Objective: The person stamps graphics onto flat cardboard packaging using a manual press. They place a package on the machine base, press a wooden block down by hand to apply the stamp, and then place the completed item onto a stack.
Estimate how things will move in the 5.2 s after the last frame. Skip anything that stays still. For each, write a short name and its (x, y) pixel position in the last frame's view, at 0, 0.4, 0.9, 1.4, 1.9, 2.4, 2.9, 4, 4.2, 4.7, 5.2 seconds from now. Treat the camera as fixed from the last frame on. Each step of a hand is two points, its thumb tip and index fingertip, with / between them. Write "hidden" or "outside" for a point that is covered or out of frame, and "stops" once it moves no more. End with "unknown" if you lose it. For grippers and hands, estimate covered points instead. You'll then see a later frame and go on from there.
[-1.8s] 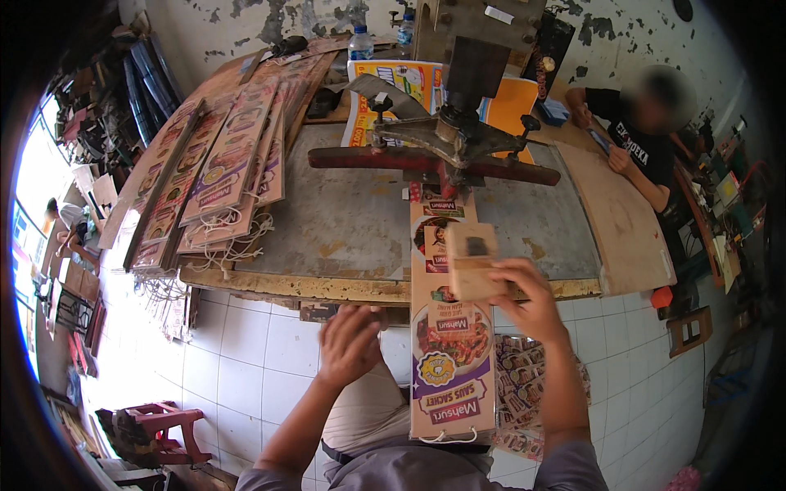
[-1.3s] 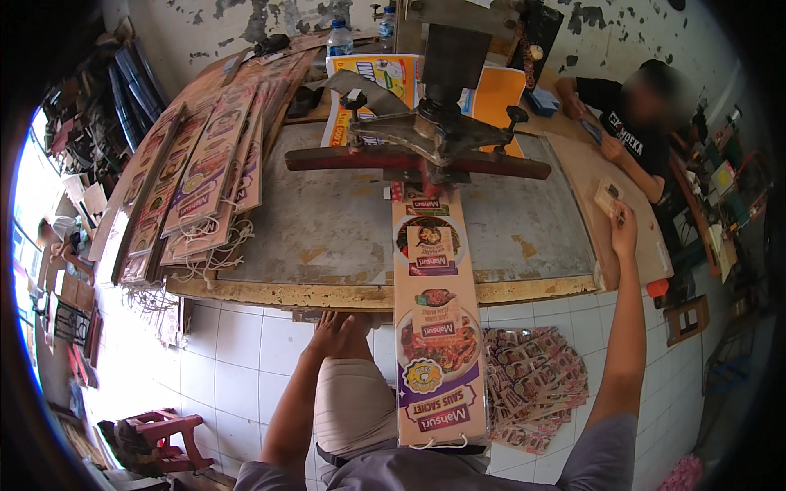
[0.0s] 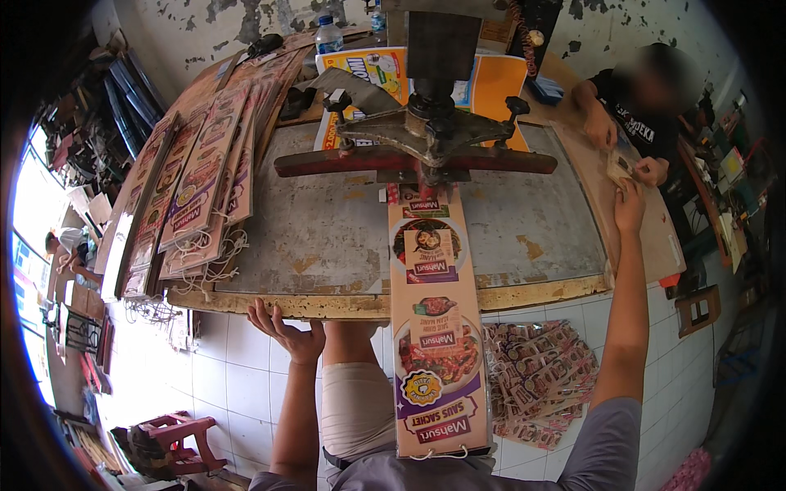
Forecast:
left hand: (312, 310)/(274, 303) (309, 311)/(273, 305) (312, 309)/(273, 306) (314, 309)/(273, 305) (311, 308)/(273, 306) (311, 308)/(275, 306) (310, 308)/(276, 306) (311, 312)/(276, 304) (315, 315)/(280, 302) (395, 393)/(386, 353) (408, 404)/(404, 369)
right hand: (621, 189)/(623, 178) (620, 190)/(623, 180) (617, 192)/(617, 188) (615, 194)/(615, 193) (615, 194)/(616, 193) (615, 195)/(615, 194) (616, 195)/(616, 193) (614, 195)/(613, 194) (609, 207)/(613, 198) (463, 288)/(461, 251) (460, 290)/(459, 251)

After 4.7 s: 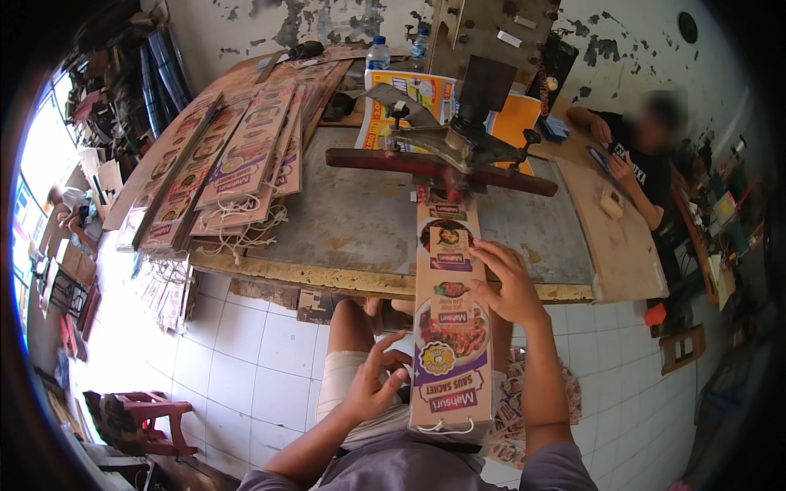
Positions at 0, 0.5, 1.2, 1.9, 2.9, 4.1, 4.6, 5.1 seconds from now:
long Mahsuri printed cardboard hanger: (451, 301) (452, 302) (450, 260) stops
left hand: (405, 371)/(399, 334) (415, 383)/(414, 350) (411, 310)/(407, 273) (418, 302)/(423, 266) (418, 297)/(424, 256) (420, 297)/(423, 256) (418, 296)/(423, 255) (428, 294)/(427, 256)
right hand: (472, 283)/(473, 252) (469, 284)/(471, 251) (465, 241)/(468, 211) (470, 269)/(477, 239) (470, 263)/(479, 231) (470, 264)/(478, 231) (474, 261)/(480, 229) (482, 255)/(486, 227)

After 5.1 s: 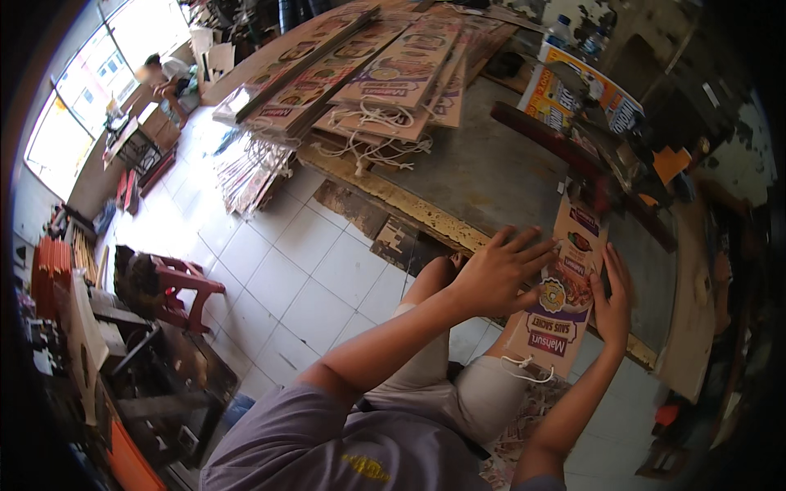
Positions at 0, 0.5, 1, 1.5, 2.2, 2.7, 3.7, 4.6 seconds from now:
wooden stamp block: (704, 287) (704, 287) (704, 287) (704, 287) (704, 287) (704, 287) (715, 293) (600, 255)
left hand: (537, 287)/(552, 250) (552, 291)/(564, 254) (560, 295)/(568, 255) (558, 295)/(564, 254) (533, 294)/(550, 254) (528, 291)/(546, 255) (528, 290)/(551, 252) (529, 281)/(545, 247)
right hand: (593, 274)/(605, 249) (608, 273)/(614, 249) (610, 270)/(618, 249) (609, 272)/(616, 251) (686, 298)/(700, 286) (681, 306)/(692, 299) (692, 291)/(699, 284) (575, 291)/(585, 261)

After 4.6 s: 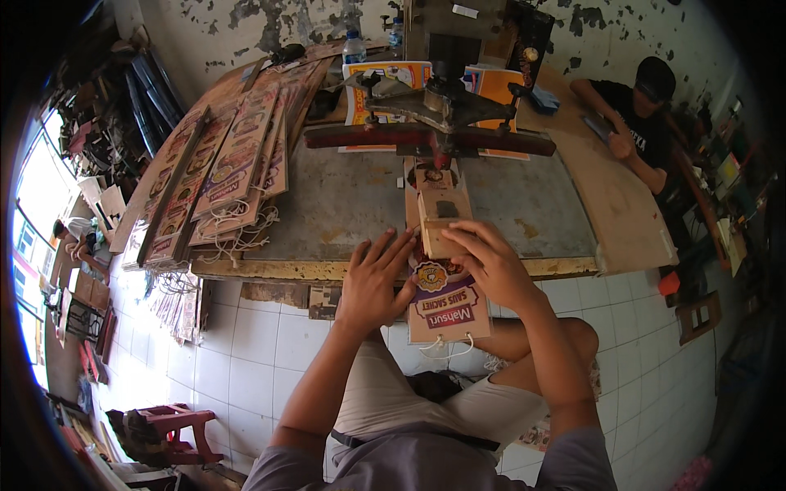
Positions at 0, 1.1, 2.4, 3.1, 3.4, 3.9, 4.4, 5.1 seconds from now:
wooden stamp block: (443, 222) (434, 201) (436, 196) (436, 196) (436, 196) (434, 201) (545, 208) (608, 171)
left hand: (412, 277)/(410, 241) (408, 283)/(409, 245) (404, 282)/(404, 246) (406, 280)/(403, 245) (407, 280)/(407, 243) (414, 281)/(411, 241) (338, 308)/(323, 274) (342, 298)/(307, 289)
right hand: (457, 261)/(446, 233) (444, 221)/(442, 200) (465, 206)/(461, 184) (463, 207)/(457, 184) (472, 201)/(469, 188) (448, 223)/(447, 203) (558, 243)/(560, 219) (612, 180)/(614, 171)

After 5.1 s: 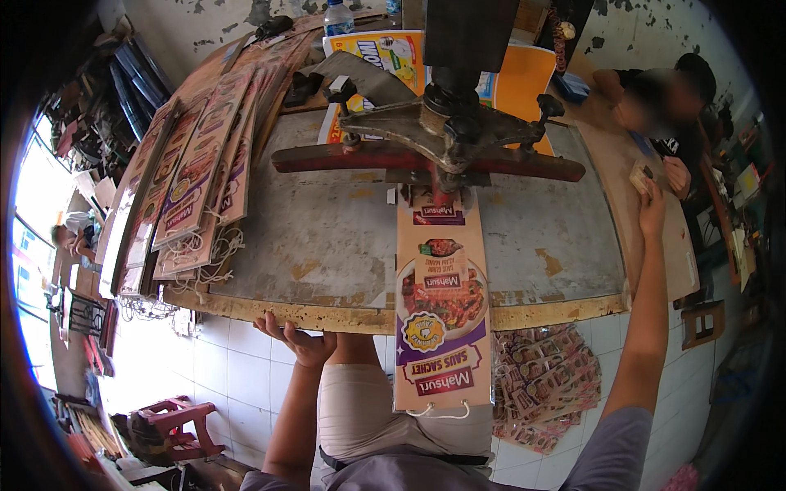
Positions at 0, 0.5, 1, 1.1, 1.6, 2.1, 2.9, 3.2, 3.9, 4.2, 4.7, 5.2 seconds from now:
left hand: (329, 320)/(286, 319) (335, 315)/(285, 322) (327, 312)/(289, 311) (326, 312)/(290, 309) (324, 316)/(292, 305) (322, 316)/(293, 306) (323, 316)/(290, 308) (322, 315)/(289, 307) (322, 316)/(290, 308) (323, 316)/(291, 309) (324, 319)/(293, 307) (412, 402)/(395, 324)
right hand: (644, 189)/(647, 178) (642, 194)/(648, 179) (640, 197)/(646, 179) (638, 199)/(649, 180) (623, 222)/(632, 212) (624, 226)/(632, 216) (627, 228)/(634, 218) unknown

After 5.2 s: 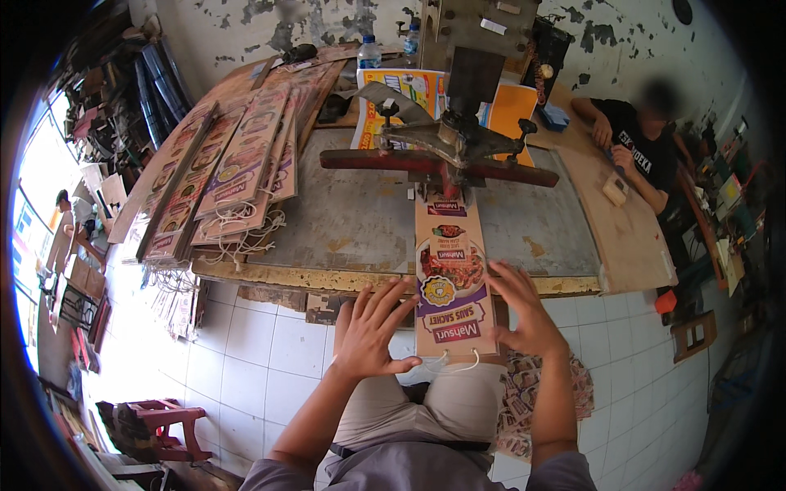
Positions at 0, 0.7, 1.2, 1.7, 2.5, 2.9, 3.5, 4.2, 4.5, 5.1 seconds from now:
long Mahsuri printed cardboard hanger: (451, 259) (449, 245) (454, 244) (448, 246) (450, 253) (439, 230) (448, 214) stops
left hand: (425, 361)/(410, 294) (431, 338)/(421, 279) (353, 146)/(354, 130) (383, 132)/(388, 131) (403, 112)/(413, 108) (386, 91)/(396, 85) (364, 134)/(369, 132) (423, 261)/(424, 227) (423, 258)/(424, 225) (422, 254)/(423, 222)
right hand: (481, 337)/(487, 276) (463, 348)/(476, 266) (465, 350)/(478, 271) (460, 360)/(472, 277) (471, 354)/(476, 277) (468, 317)/(466, 242) (465, 299)/(483, 230) (452, 304)/(475, 232) (451, 298)/(477, 230) (451, 296)/(478, 229)

